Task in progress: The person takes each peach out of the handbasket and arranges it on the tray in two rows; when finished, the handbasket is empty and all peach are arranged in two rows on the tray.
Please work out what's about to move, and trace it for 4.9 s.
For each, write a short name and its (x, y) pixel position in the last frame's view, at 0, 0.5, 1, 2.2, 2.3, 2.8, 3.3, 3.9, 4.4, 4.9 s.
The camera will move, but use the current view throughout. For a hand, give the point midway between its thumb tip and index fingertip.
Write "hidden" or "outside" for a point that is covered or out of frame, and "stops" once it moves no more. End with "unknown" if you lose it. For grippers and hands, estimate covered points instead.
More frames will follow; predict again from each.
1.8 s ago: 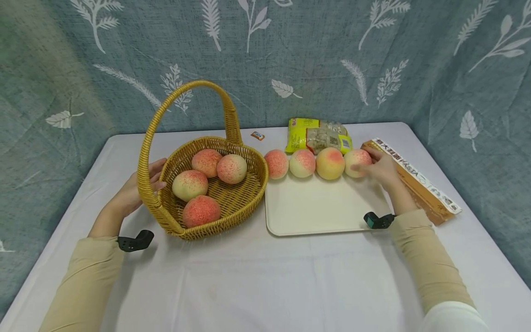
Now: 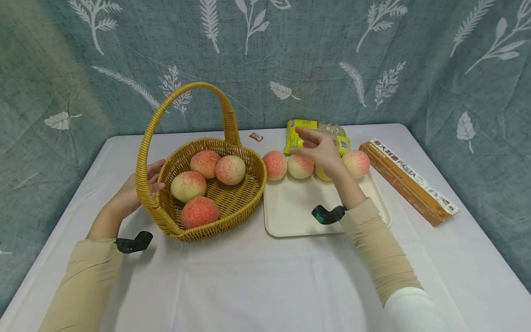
speckled pink peach: (230, 170) (230, 170) (230, 170) (228, 171) (228, 170) (230, 171) (233, 165) (246, 164) (268, 166) (286, 173)
right hand: (282, 139) (238, 144) (215, 149) (216, 167) (216, 167) (219, 168) (223, 162) (238, 161) (261, 163) (279, 170)

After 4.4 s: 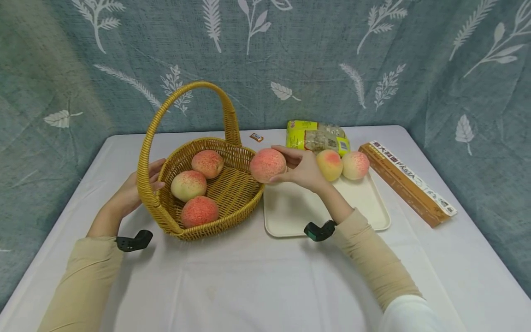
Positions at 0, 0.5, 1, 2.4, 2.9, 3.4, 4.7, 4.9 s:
speckled pink peach: (268, 166) (286, 173) (283, 188) stops
right hand: (261, 163) (280, 170) (275, 183) (275, 185) (276, 184) (277, 182) (227, 179) (213, 184)

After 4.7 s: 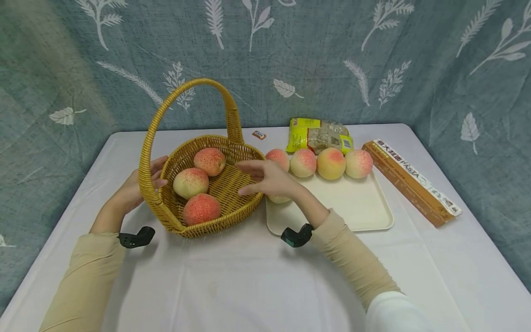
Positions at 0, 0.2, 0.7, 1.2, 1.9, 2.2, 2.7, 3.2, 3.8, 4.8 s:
red and cream peach: (202, 209) (202, 209) (202, 209) (201, 210) (200, 204) (200, 199) (214, 187) (236, 180) (273, 175) (315, 178)
right hand: (229, 177) (215, 182) (198, 195) (192, 207) (192, 197) (194, 192) (210, 182) (233, 176) (267, 171) (307, 174)

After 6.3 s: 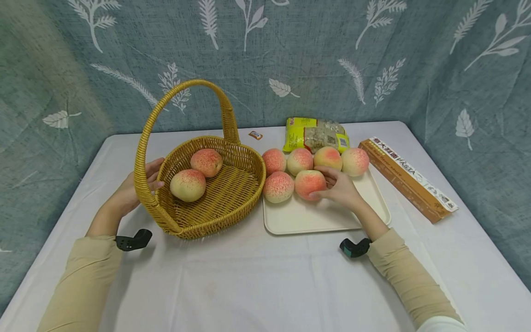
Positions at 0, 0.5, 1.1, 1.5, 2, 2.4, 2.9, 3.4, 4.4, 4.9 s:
red and cream peach: (310, 185) (310, 187) (310, 185) (311, 185) (310, 183) (310, 184) (311, 184) (310, 184) (328, 190) (321, 185)
right hand: (301, 180) (301, 183) (300, 181) (300, 182) (299, 180) (299, 180) (298, 182) (298, 180) (315, 186) (309, 183)

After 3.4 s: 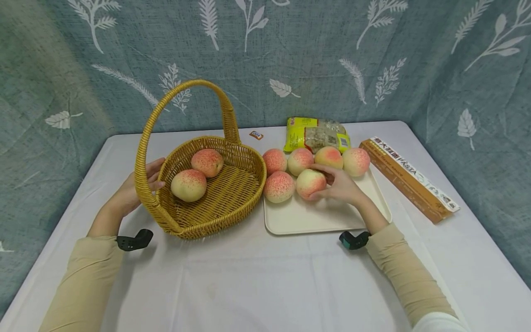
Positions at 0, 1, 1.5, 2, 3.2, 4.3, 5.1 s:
red and cream peach: (311, 184) (329, 190) (321, 185) (310, 184) (299, 185) stops
right hand: (299, 180) (316, 187) (309, 184) (301, 182) (276, 167) (183, 173) (177, 181)

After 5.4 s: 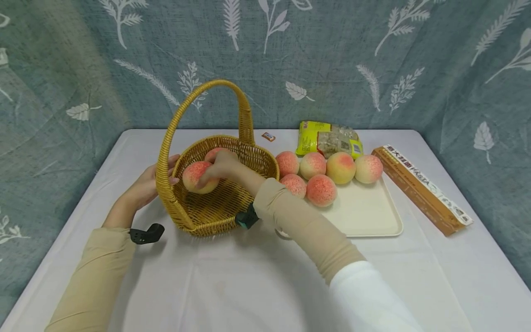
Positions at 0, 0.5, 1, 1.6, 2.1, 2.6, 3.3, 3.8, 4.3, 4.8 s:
speckled yellow-red peach: (200, 177) (220, 160) (234, 162) (266, 163) (300, 169) (329, 179) (353, 185) (355, 189) stops
right hand: (193, 175) (214, 159) (228, 159) (260, 160) (294, 166) (324, 176) (345, 183) (346, 189) (343, 189) (345, 184)

